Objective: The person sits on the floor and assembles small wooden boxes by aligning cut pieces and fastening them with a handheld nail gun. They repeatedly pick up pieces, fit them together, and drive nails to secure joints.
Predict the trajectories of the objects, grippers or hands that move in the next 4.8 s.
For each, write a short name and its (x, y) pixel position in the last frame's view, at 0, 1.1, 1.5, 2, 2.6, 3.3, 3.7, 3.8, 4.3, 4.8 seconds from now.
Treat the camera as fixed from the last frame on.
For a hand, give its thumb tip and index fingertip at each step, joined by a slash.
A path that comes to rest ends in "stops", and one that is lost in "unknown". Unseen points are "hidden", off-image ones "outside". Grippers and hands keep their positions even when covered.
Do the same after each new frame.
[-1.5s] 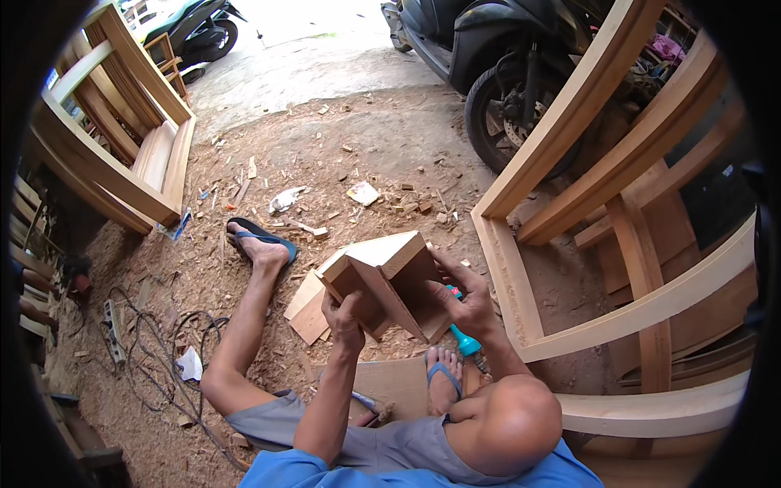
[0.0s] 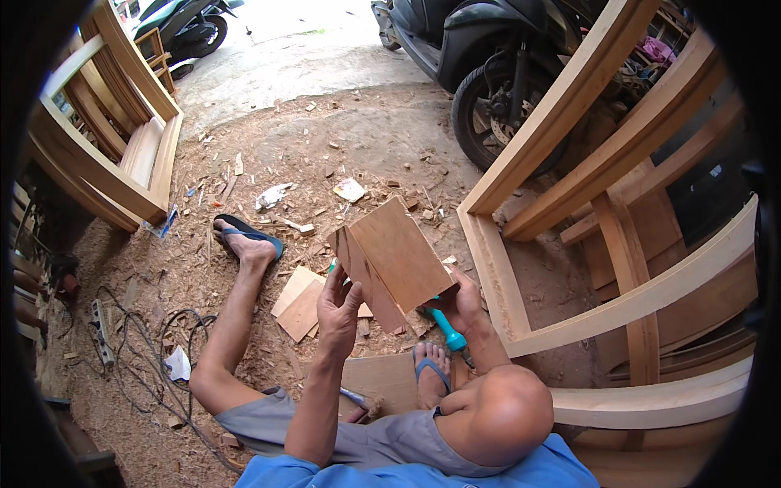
wooden box with two compartments: (390, 262) (400, 275) (415, 265) (411, 260) (362, 243) (381, 246) (370, 243) (368, 241) stops
left hand: (359, 283)/(348, 258) (392, 298)/(365, 272) (395, 294)/(374, 268) (392, 284)/(388, 274) (347, 282)/(340, 272) (363, 286)/(352, 278) (358, 284)/(347, 274) stops
right hand: (451, 265)/(432, 266) (412, 294)/(448, 236) (421, 287)/(476, 234) (422, 265)/(430, 196) (392, 300)/(390, 269) (383, 303)/(380, 267) (391, 291)/(401, 260) (401, 284)/(410, 257) (422, 277)/(423, 265) (419, 279)/(420, 270)

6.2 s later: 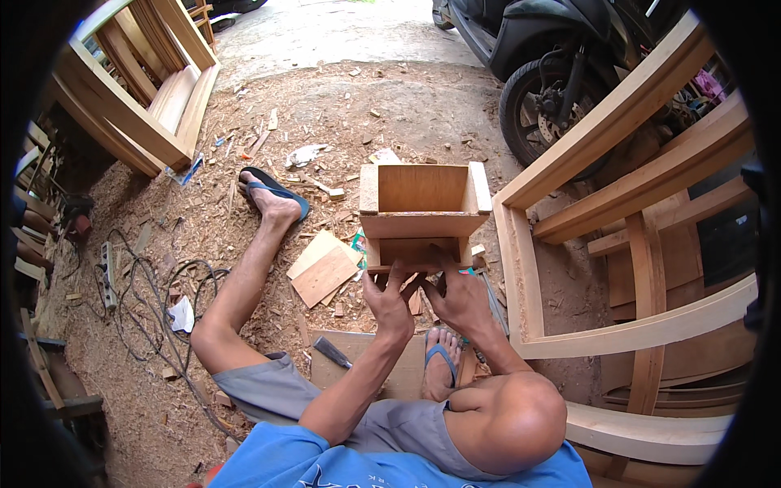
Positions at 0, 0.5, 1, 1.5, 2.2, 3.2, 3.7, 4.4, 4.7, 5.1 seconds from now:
wooden box with two compartments: (422, 217) (415, 215) (420, 219) (451, 265) (440, 266) (434, 276) (416, 222) (402, 226) (407, 226) (409, 280)
left hand: (398, 261)/(386, 252) (391, 259)/(380, 251) (392, 263)/(381, 252) (392, 279)/(386, 257) (391, 281)/(383, 257) (354, 278)/(365, 221) (336, 238)/(355, 219) (321, 253)/(339, 238) (318, 252)/(337, 235) (352, 261)/(358, 245)
right hand: (425, 284)/(438, 244) (480, 257)/(483, 248) (469, 260)/(474, 237) (467, 273)/(471, 245) (463, 274)/(480, 233) (460, 278)/(473, 238) (441, 279)/(453, 251) (429, 288)/(437, 256) (430, 286)/(438, 254) (437, 293)/(459, 245)

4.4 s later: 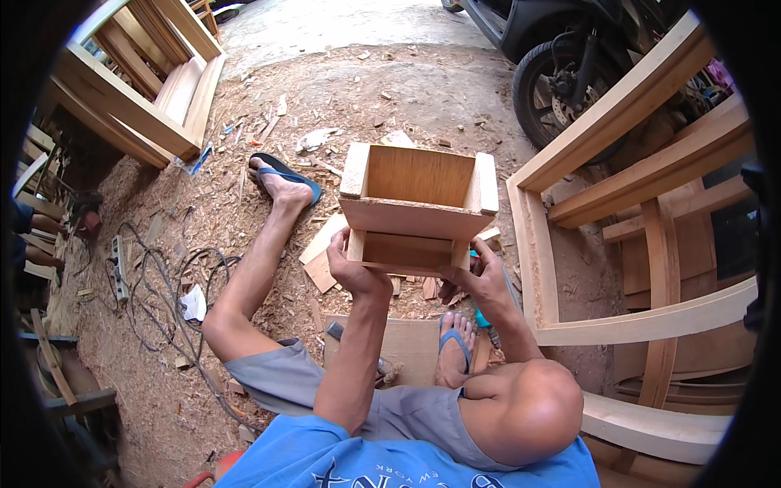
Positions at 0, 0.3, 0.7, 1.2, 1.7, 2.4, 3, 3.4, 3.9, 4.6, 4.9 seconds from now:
wooden box with two compartments: (416, 207) (422, 207) (424, 263) (430, 262) (433, 264) (508, 194) (486, 178) stops
thick tapered wood piece: (477, 236) (477, 236) (477, 236) (477, 236) (477, 236) (477, 236) (477, 236) (477, 236) (460, 239) (364, 266) (358, 281)
left hand: (333, 237)/(351, 221) (330, 236)/(349, 218) (365, 244)/(371, 227) (367, 252)/(379, 232) (372, 253)/(378, 234) (319, 248)/(329, 243) (342, 273)/(326, 254) (351, 276)/(336, 243) (349, 280)/(341, 263) (356, 262)/(361, 259) (348, 275)/(348, 273)
right hand: (444, 271)/(452, 239) (445, 270)/(453, 237) (452, 277)/(474, 227) (457, 279)/(473, 232) (455, 286)/(473, 232) (506, 242)/(507, 234) (494, 200)/(502, 201) (495, 216)/(507, 213) (456, 227)/(471, 222) (364, 296)/(368, 282) (390, 260)/(407, 252)

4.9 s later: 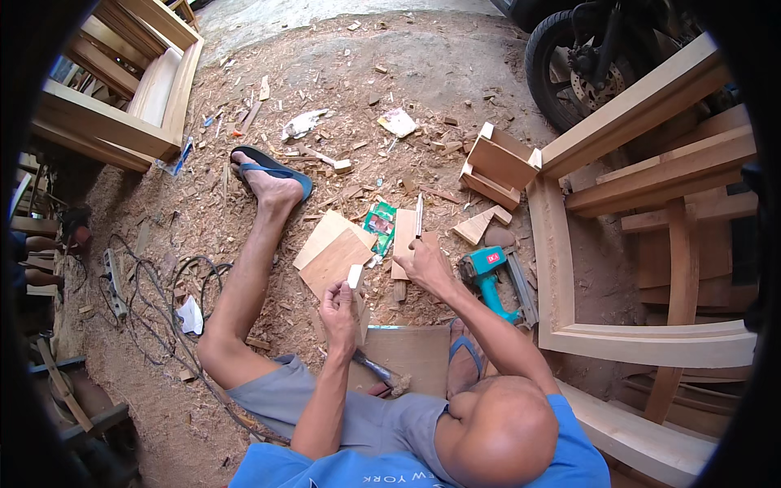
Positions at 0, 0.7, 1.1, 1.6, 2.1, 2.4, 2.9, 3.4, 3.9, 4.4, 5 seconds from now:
thick tapered wood piece: (358, 299) (389, 279) (395, 282) (386, 293) (384, 298) (371, 286) (308, 305) (319, 340) (326, 352) (321, 360) (324, 363)
rectangular plywood strip: (404, 240) (448, 267) (453, 283) (443, 291) (444, 292) (456, 256) (433, 276) stops
chisel with worn wooden handle: (376, 368) (376, 368) (376, 368) (376, 368) (376, 368) (376, 368) (376, 368) (356, 355) (363, 406) (353, 404) (347, 403)
left hand: (347, 285)/(347, 280) (387, 286)/(383, 264) (402, 300)/(392, 257) (404, 306)/(395, 262) (405, 307)/(397, 264) (389, 295)/(365, 255) (337, 317)/(304, 284) (320, 344)/(316, 329) (323, 358)/(325, 346) (316, 367)/(326, 350) (317, 369)/(327, 351)
right hand: (393, 262)/(412, 249) (478, 294)/(472, 253) (486, 313)/(472, 266) (482, 320)/(464, 272) (480, 322)/(463, 274) (474, 286)/(475, 250) (480, 352)/(471, 323) (370, 371)/(376, 343) (354, 394)/(354, 370) (339, 388)/(341, 368) (331, 382)/(334, 370)

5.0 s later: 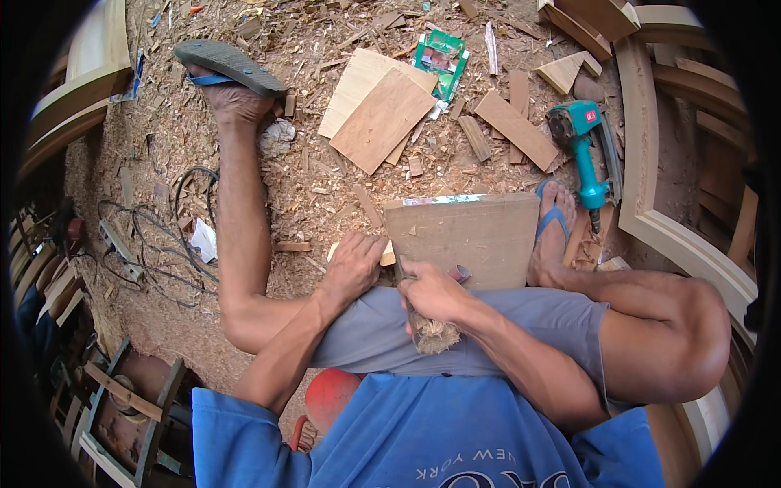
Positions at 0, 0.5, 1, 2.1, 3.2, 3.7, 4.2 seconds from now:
wooden box with two compartments: (586, 22) (586, 22) (586, 22) (586, 22) (581, 8) (542, 42) (494, 87)
thick tapered wood piece: (383, 254) (382, 251) (370, 263) (458, 90) (344, 138) (348, 144) (384, 129)
rectangular plywood strip: (516, 129) (516, 129) (516, 129) hidden outside (548, 57) (502, 127)
chisel with worn wooden handle: (423, 307) (430, 293) (445, 192) (423, 181) stops
left hand: (375, 262)/(385, 238) (371, 258)/(380, 237) (359, 265)/(308, 229) unknown
right hand: (403, 286)/(398, 263) (414, 274)/(406, 257) (440, 204)/(447, 158) unknown

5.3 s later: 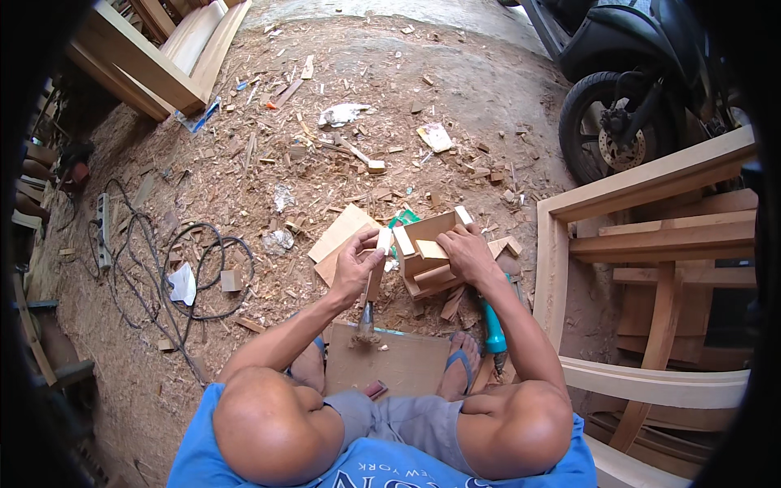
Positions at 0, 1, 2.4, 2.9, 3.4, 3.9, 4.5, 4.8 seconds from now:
wooden box with two compartments: (436, 254) (483, 214) (545, 258) stops
thick tapered wood piece: (378, 261) (345, 269) (384, 300) (383, 320) (381, 329) (381, 330) (379, 317) (395, 300)
rectangular plywood strip: (434, 250) (496, 225) (433, 287) (430, 308) (432, 319) (429, 322) (425, 316) (429, 311)
left hand: (383, 250)/(378, 231) (339, 257)/(333, 237) (399, 299)/(403, 256) (408, 331)/(416, 273) (407, 343)/(419, 289) (410, 348)/(419, 292) (414, 330)/(402, 263) (411, 318)/(395, 265)
right hand: (453, 250)/(445, 244) (499, 227)/(506, 212) (429, 317)/(438, 253) (432, 334)/(432, 281) (444, 342)/(432, 290) (444, 344)/(429, 294) (435, 338)/(424, 288) (438, 329)/(443, 276)

